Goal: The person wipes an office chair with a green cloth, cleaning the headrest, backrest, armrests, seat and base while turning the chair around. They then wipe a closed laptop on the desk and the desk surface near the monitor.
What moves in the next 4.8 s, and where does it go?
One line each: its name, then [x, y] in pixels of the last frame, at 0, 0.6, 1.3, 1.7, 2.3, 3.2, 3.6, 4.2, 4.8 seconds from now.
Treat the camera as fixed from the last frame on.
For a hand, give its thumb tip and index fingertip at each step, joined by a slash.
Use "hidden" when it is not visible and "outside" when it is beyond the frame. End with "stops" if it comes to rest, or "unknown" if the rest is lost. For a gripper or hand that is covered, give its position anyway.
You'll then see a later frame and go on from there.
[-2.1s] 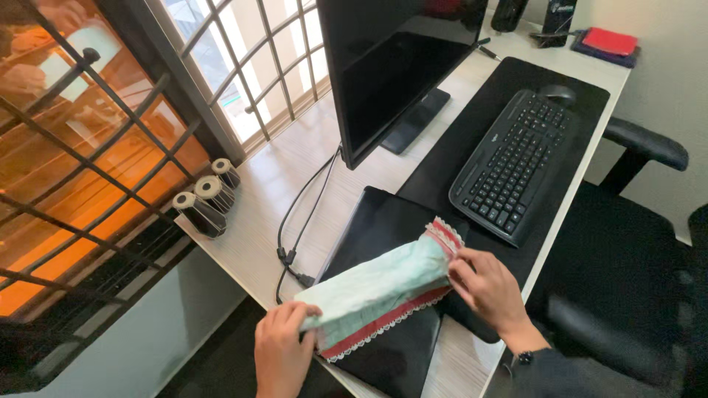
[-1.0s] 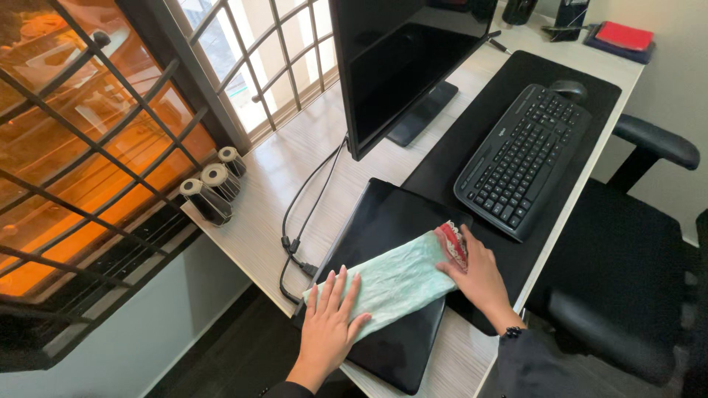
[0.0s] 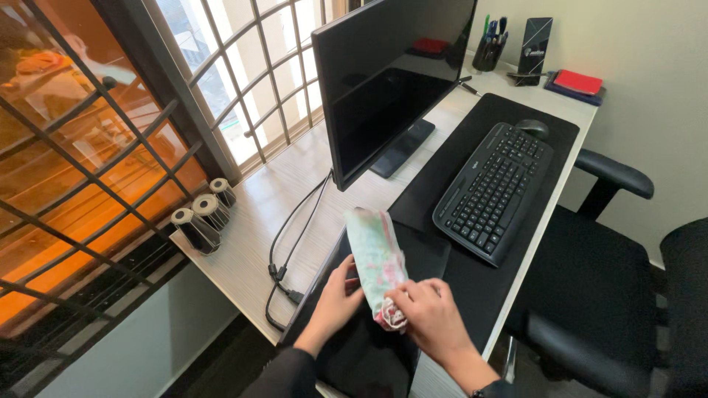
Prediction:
green cloth with red lace trim: [377, 265] [380, 285] [380, 281] [382, 287] [381, 285] [377, 288] [369, 281] [388, 229] [356, 314]
left hand: [368, 285]/[357, 254] [360, 344]/[361, 326] [364, 301]/[353, 299] [362, 302]/[344, 285] [349, 312]/[368, 282] [356, 279]/[348, 291] [353, 279]/[343, 281] [340, 329]/[324, 302] [342, 332]/[312, 300]
right hand: [398, 315]/[388, 295] [413, 355]/[401, 321] [413, 302]/[415, 297] [407, 299]/[423, 283] [418, 307]/[396, 290] [398, 280]/[406, 288] [362, 308]/[361, 269] [370, 249]/[374, 215] [345, 354]/[332, 309]

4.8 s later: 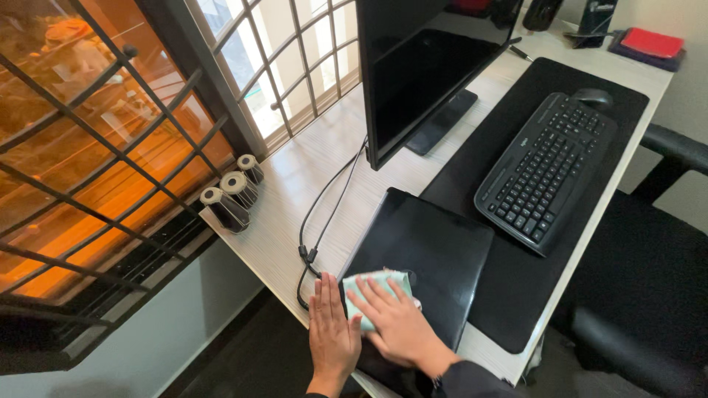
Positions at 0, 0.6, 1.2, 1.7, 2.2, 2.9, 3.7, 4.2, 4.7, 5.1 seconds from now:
green cloth with red lace trim: [376, 295] [412, 247] [380, 286] [404, 189] [392, 271] [449, 230] [402, 330] [341, 224] [344, 225] [367, 183]
left hand: [361, 312]/[332, 278] [363, 308]/[337, 276] [367, 306]/[333, 291] [366, 299]/[330, 291] [356, 303]/[327, 293] [372, 303]/[335, 293] [357, 339]/[353, 305] [315, 266]/[313, 239] [334, 261]/[318, 222] [340, 250]/[345, 246]
right hand: [363, 333]/[352, 289] [384, 273]/[390, 234] [368, 319]/[348, 288] [391, 211]/[381, 182] [389, 309]/[367, 274] [428, 256]/[427, 217] [405, 360]/[380, 310] [341, 251]/[337, 209] [336, 244]/[338, 210] [352, 196]/[364, 168]

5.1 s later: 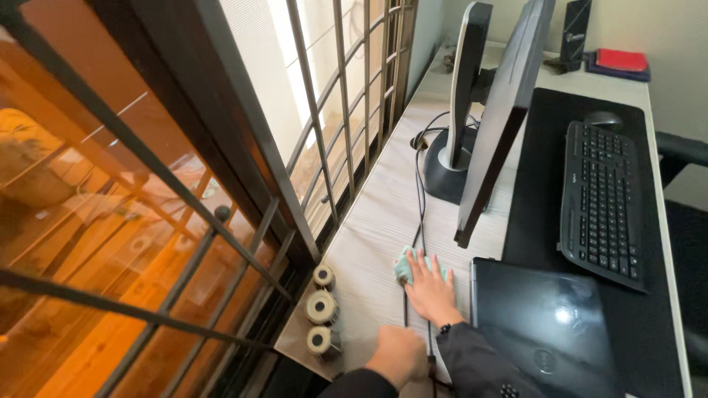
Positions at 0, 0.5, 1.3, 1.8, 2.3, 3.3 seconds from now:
green cloth with red lace trim: [418, 269] [416, 290] [408, 293] [412, 162] [418, 165] [418, 125]
left hand: [415, 361]/[414, 350] [411, 239]/[404, 229] [408, 240]/[421, 209] [407, 242]/[417, 216] [399, 240]/[405, 206] [402, 194]/[408, 179]
right hand: [404, 286]/[409, 252] [407, 315]/[412, 273] [393, 284]/[401, 268] [409, 180]/[423, 154] [402, 177]/[413, 154] [406, 132]/[411, 114]

